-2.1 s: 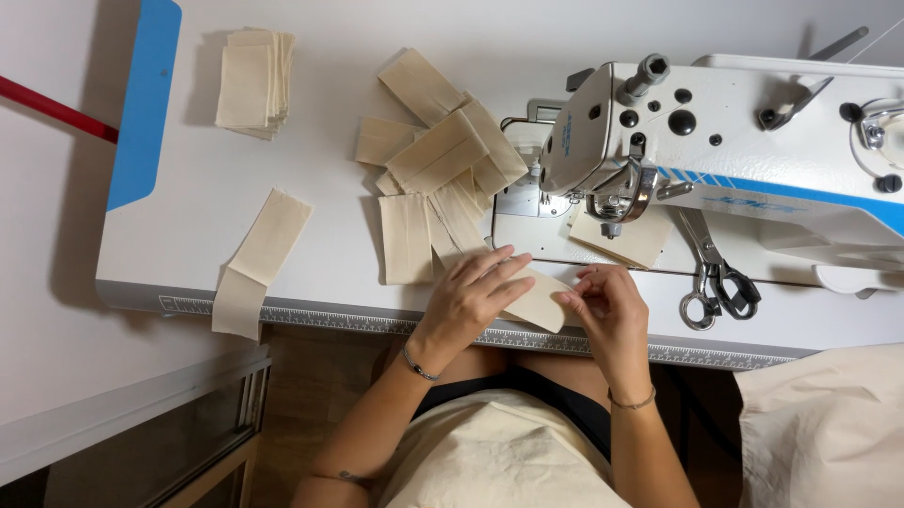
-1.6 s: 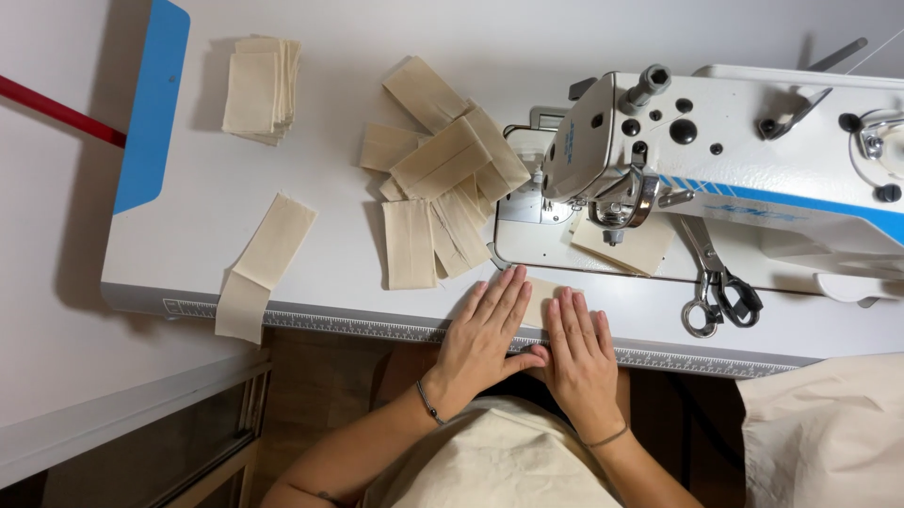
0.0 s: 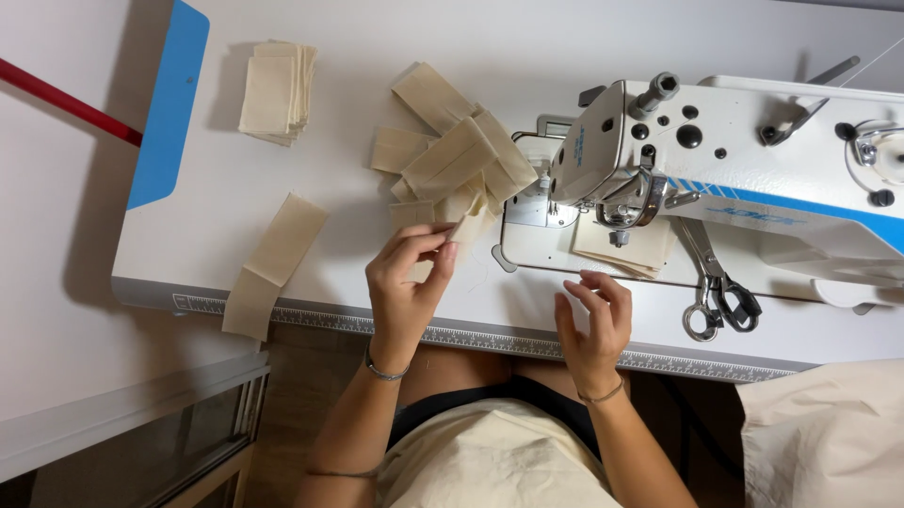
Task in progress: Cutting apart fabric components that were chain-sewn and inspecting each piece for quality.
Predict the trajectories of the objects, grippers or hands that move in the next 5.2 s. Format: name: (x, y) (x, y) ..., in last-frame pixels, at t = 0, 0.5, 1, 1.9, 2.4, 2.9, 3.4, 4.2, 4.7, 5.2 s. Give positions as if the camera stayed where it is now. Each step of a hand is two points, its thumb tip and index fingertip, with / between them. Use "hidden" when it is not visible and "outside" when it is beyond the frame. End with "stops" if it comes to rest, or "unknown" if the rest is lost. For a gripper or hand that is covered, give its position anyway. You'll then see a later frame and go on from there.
cream fabric cuff: (463, 219) (514, 293) (526, 305) (560, 326) (549, 308) (544, 291) (538, 301) (540, 306) (547, 321) (567, 336)
left hand: (456, 245)/(455, 237) (475, 285)/(484, 294) (470, 287)/(473, 302) (551, 348)/(552, 319) (547, 330)/(545, 314) (543, 331)/(543, 302) (515, 306)/(518, 306) (517, 301)/(518, 274) (519, 301)/(523, 292) (531, 319)/(541, 323)
right hand: (566, 291)/(571, 282) (527, 325)/(546, 295) (541, 346)/(593, 273) (586, 324)/(592, 252) (538, 335)/(558, 270) (553, 324)/(551, 270) (556, 309)/(561, 282) (570, 318)/(559, 329) (575, 336)/(571, 321) (602, 314)/(599, 311)

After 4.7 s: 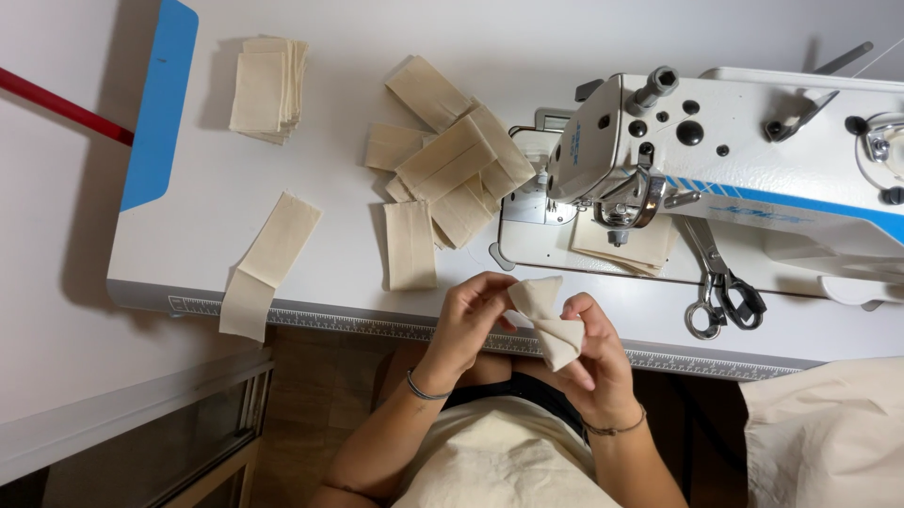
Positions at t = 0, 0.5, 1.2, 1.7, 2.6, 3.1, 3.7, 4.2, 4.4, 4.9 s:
cream fabric cuff: (548, 320) (568, 335) (555, 353) (540, 341) (563, 317) (547, 326) (540, 328) (548, 317) (548, 309) (553, 300)
left hand: (519, 300)/(524, 290) (531, 318)/(542, 321) (523, 332)/(505, 342) (533, 341)/(497, 333) (539, 351)/(533, 327) (531, 322)/(534, 307) (508, 316)/(517, 310) (519, 303)/(508, 311) (517, 293)/(509, 274) (524, 298)/(524, 293)
right hand: (576, 335)/(572, 321) (604, 313)/(601, 309) (615, 328)/(595, 305) (562, 336)/(571, 290) (601, 305)/(603, 301) (580, 332)/(580, 320) (575, 310)/(573, 307) (593, 298)/(589, 294) (596, 293)/(592, 292) (593, 299)/(605, 276)

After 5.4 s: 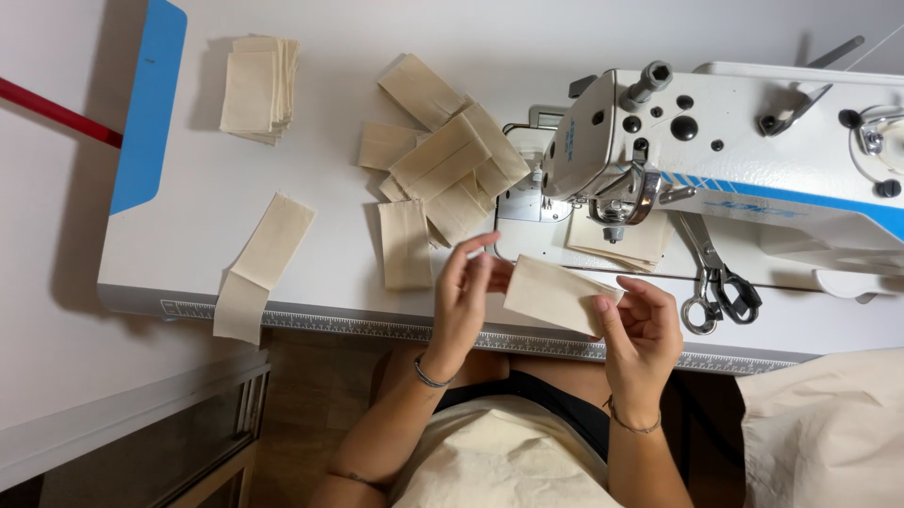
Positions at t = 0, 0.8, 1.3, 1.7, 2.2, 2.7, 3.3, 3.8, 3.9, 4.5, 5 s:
cream fabric cuff: (561, 296) (603, 281) (622, 237) stops
cream fabric cuff with seam: (455, 212) (455, 212) (455, 212) (458, 205) (486, 243) (551, 283) (567, 284) (555, 322) (563, 334) (546, 309) (546, 323)
left hand: (500, 267)/(502, 237) (437, 244)/(441, 251) (446, 245)/(420, 219) (465, 227)/(457, 213) (423, 244)/(444, 245) (463, 262)/(465, 282) (346, 268)/(358, 279) (556, 333)/(545, 292) (553, 328)/(549, 300) (435, 280)/(404, 255) (528, 306)/(522, 305)
right hand: (606, 303)/(625, 284) (646, 286)/(671, 270) (644, 229)/(685, 219) (592, 288)/(599, 281) (560, 321)/(584, 286) (588, 297)/(586, 297) (604, 307)/(608, 310) (575, 331)/(585, 339) (579, 331)/(591, 340) (581, 331)/(597, 338) (571, 336)/(586, 340)

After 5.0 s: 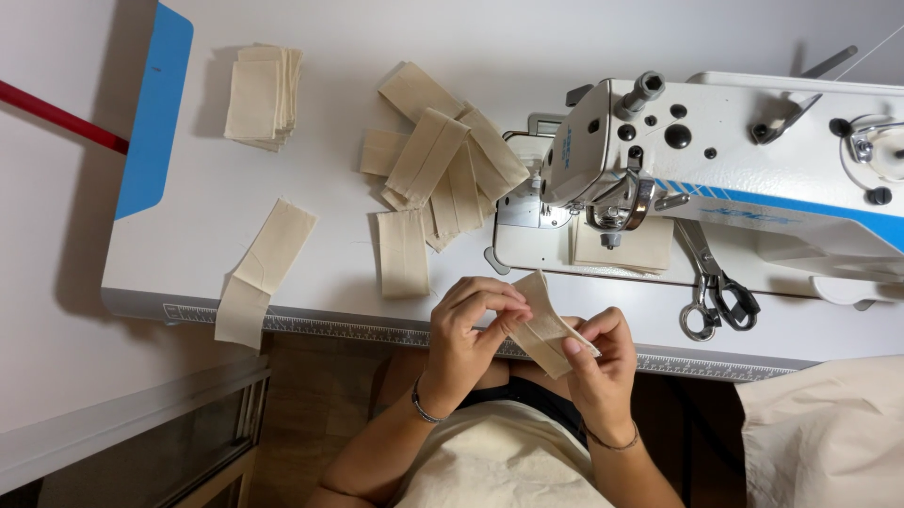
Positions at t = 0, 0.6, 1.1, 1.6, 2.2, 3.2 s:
cream fabric cuff with seam: (547, 326) (561, 339) (548, 311) (546, 300) (531, 336) (542, 325)
left hand: (529, 309)/(523, 308) (562, 369)/(568, 314) (547, 337)/(552, 324) (545, 321)/(542, 317) (514, 301)/(514, 301) (514, 302)/(526, 281)
right hand: (571, 339)/(586, 344) (580, 321)/(567, 312) (589, 334)/(577, 302) (553, 331)/(545, 310) (556, 331)/(542, 339) (565, 333)/(563, 333)

